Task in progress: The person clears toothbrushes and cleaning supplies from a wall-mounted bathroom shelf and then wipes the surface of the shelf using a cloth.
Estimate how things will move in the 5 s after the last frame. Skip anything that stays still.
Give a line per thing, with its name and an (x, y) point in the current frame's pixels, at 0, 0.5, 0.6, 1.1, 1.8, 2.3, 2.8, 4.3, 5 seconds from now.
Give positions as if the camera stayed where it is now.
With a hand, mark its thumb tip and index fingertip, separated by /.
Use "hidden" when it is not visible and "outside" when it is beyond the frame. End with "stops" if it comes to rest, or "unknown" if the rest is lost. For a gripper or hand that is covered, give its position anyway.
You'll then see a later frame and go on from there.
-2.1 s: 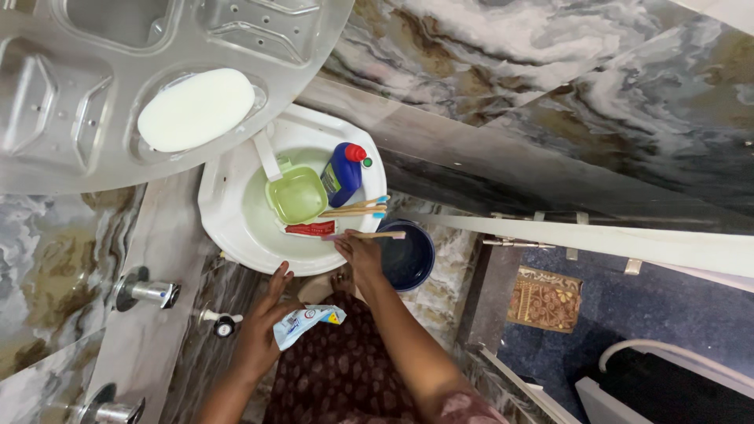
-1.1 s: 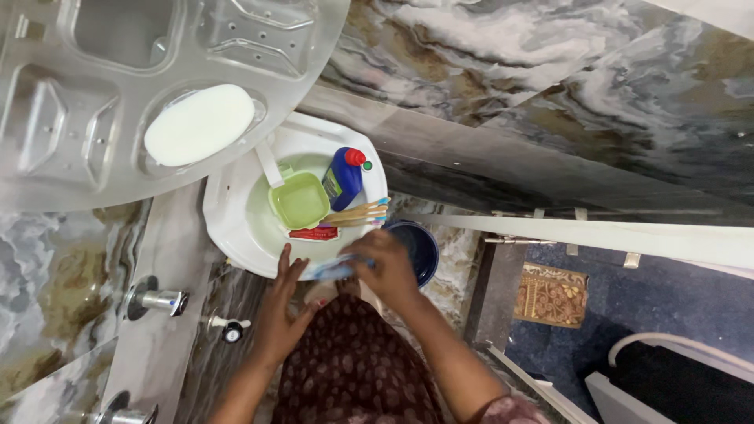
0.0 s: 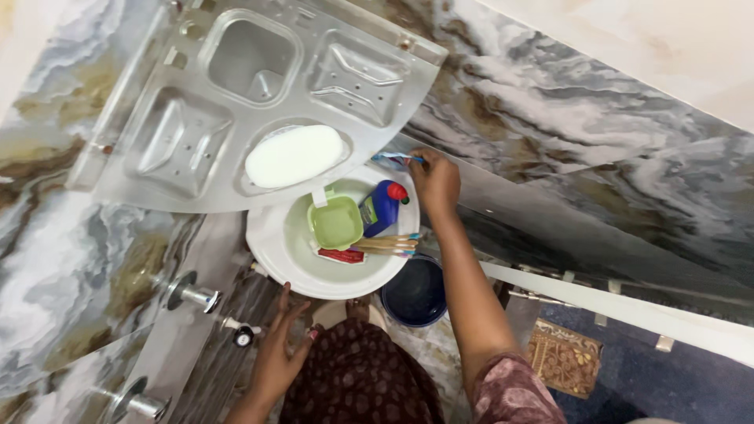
blue and white sachet: (394, 160) (404, 181) (401, 180) (396, 175) (407, 178) stops
white oval soap bar: (295, 155) (295, 155) (295, 155) (295, 155) (295, 155) (295, 155) (288, 171) hidden hidden
left hand: (314, 334)/(307, 302) (324, 330)/(321, 300) (321, 334)/(319, 298) (320, 331)/(317, 300) (326, 324)/(324, 290) (330, 303)/(326, 288) (331, 327)/(325, 309) (321, 346)/(316, 326) (284, 248)/(317, 229)
right hand: (411, 163)/(412, 158) (420, 189)/(421, 186) (420, 185)/(420, 181) (413, 180)/(418, 162) (431, 196)/(433, 184) (332, 198)/(341, 158) (303, 209)/(306, 146) (392, 267)/(391, 257) (417, 235)/(402, 238)

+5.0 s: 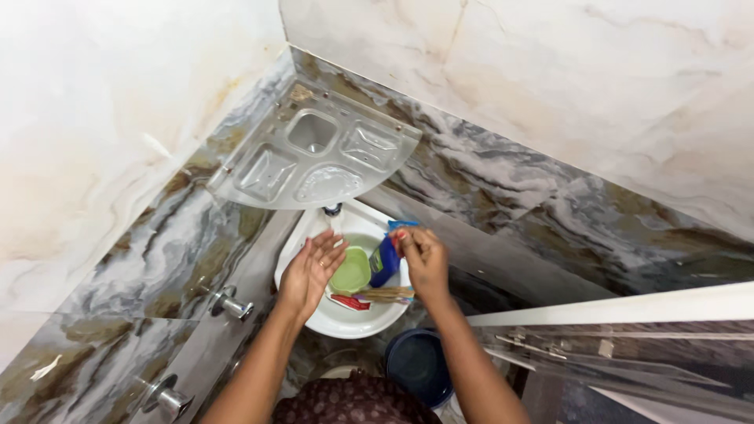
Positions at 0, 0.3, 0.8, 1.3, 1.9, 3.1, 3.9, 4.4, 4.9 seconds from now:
left hand: (307, 240)/(332, 234) (310, 190)/(324, 178) (303, 172)/(320, 168) (307, 174)/(311, 168) (311, 171)/(322, 162) (314, 155)/(329, 146) (286, 138)/(300, 129) (281, 131)/(296, 123) (276, 132)/(295, 118)
right hand: (401, 232)/(392, 238) (375, 170)/(358, 157) (344, 122)/(326, 104) (336, 130)/(324, 117) (313, 152)/(313, 143) (331, 110)/(316, 96) (328, 90)/(312, 75) (332, 97)/(313, 77) (338, 96)/(317, 73)

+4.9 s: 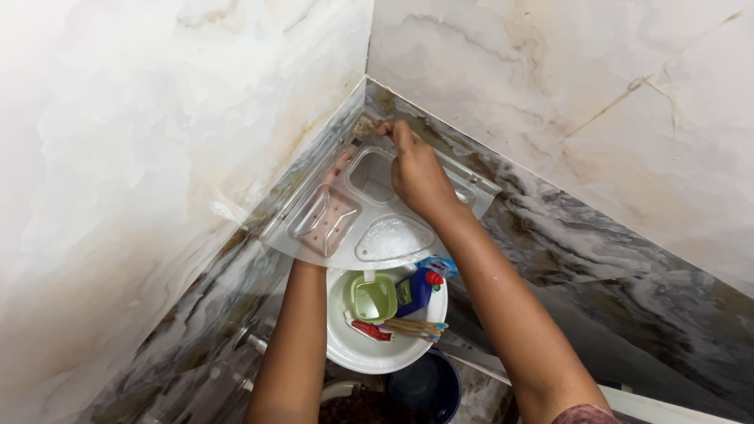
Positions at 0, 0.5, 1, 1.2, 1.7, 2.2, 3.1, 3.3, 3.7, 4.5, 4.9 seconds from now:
clear square plastic cup: (372, 174) (372, 174) (372, 174) (372, 174) (372, 174) (380, 169) (403, 335) (408, 347) (405, 346) (384, 306) (347, 247)
left hand: (320, 178)/(340, 159) (314, 202)/(319, 174) (308, 279)/(326, 278) (323, 299)/(337, 302) (364, 311)/(361, 305) (397, 231)/(397, 207) (419, 396)/(415, 383) (411, 399)/(413, 388) (405, 401)/(406, 395) (397, 346)/(378, 296) (384, 253)/(367, 231)
right hand: (406, 157)/(387, 131) (407, 183)/(382, 150) (447, 252)/(451, 248) (431, 282)/(423, 284) (398, 217)/(386, 210) (389, 191)/(367, 186) (444, 345)/(417, 311) (457, 371)/(428, 317) (474, 339)/(429, 315) (427, 318)/(411, 301) (482, 290)/(477, 273)

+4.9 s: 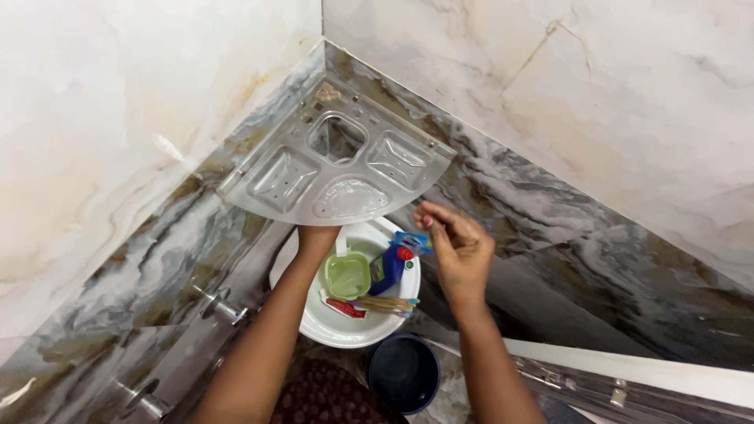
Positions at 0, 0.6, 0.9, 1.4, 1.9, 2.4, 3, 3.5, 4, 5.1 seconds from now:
clear square plastic cup: (320, 208) (340, 135) (335, 129) (331, 124) (330, 120) hidden hidden hidden hidden hidden
left hand: (351, 207)/(336, 187) (357, 168)/(344, 146) (353, 138)/(338, 114) (351, 128)/(335, 103) (350, 131)/(333, 106) unknown
right hand: (431, 222)/(427, 206) (395, 143)/(384, 126) (357, 102)/(340, 68) (344, 110)/(328, 79) (351, 94)/(330, 73) (353, 92)/(329, 74) (345, 87)/(323, 71) (349, 115)/(339, 92) (347, 135)/(340, 98) (342, 124)/(329, 94)

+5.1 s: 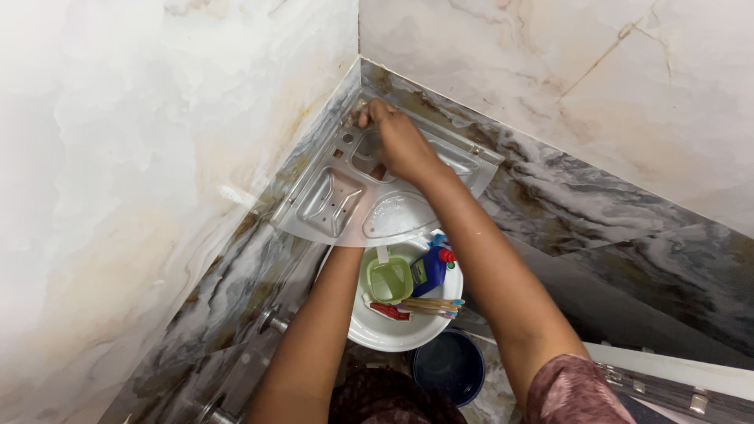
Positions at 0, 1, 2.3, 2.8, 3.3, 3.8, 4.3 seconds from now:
right hand: (382, 151)/(368, 124) (394, 153)/(393, 127) (395, 138)/(379, 124) (388, 160)/(369, 141) (386, 146)/(371, 139) (405, 134)/(386, 125) (398, 128)/(383, 118)

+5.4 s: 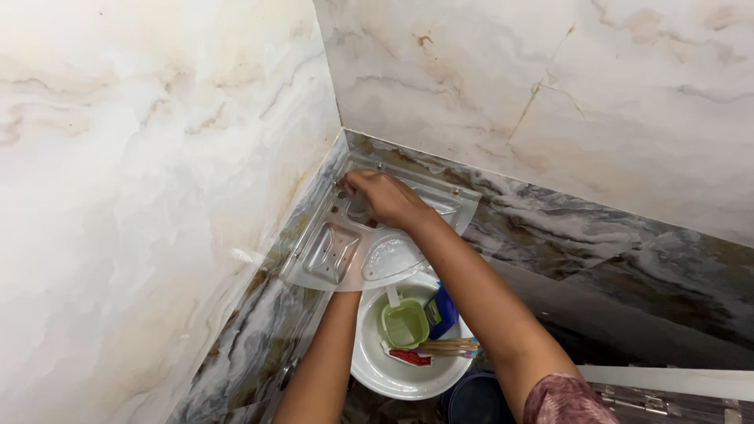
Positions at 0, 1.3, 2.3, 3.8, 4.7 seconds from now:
left hand: (372, 226)/(355, 213) (370, 223)/(361, 206) (358, 223)/(346, 212) (367, 227)/(350, 214) (350, 224)/(351, 207)
right hand: (363, 198)/(356, 193) (360, 222)/(350, 186) (367, 194)/(348, 175) (367, 192)/(351, 182) (358, 191)/(348, 188)

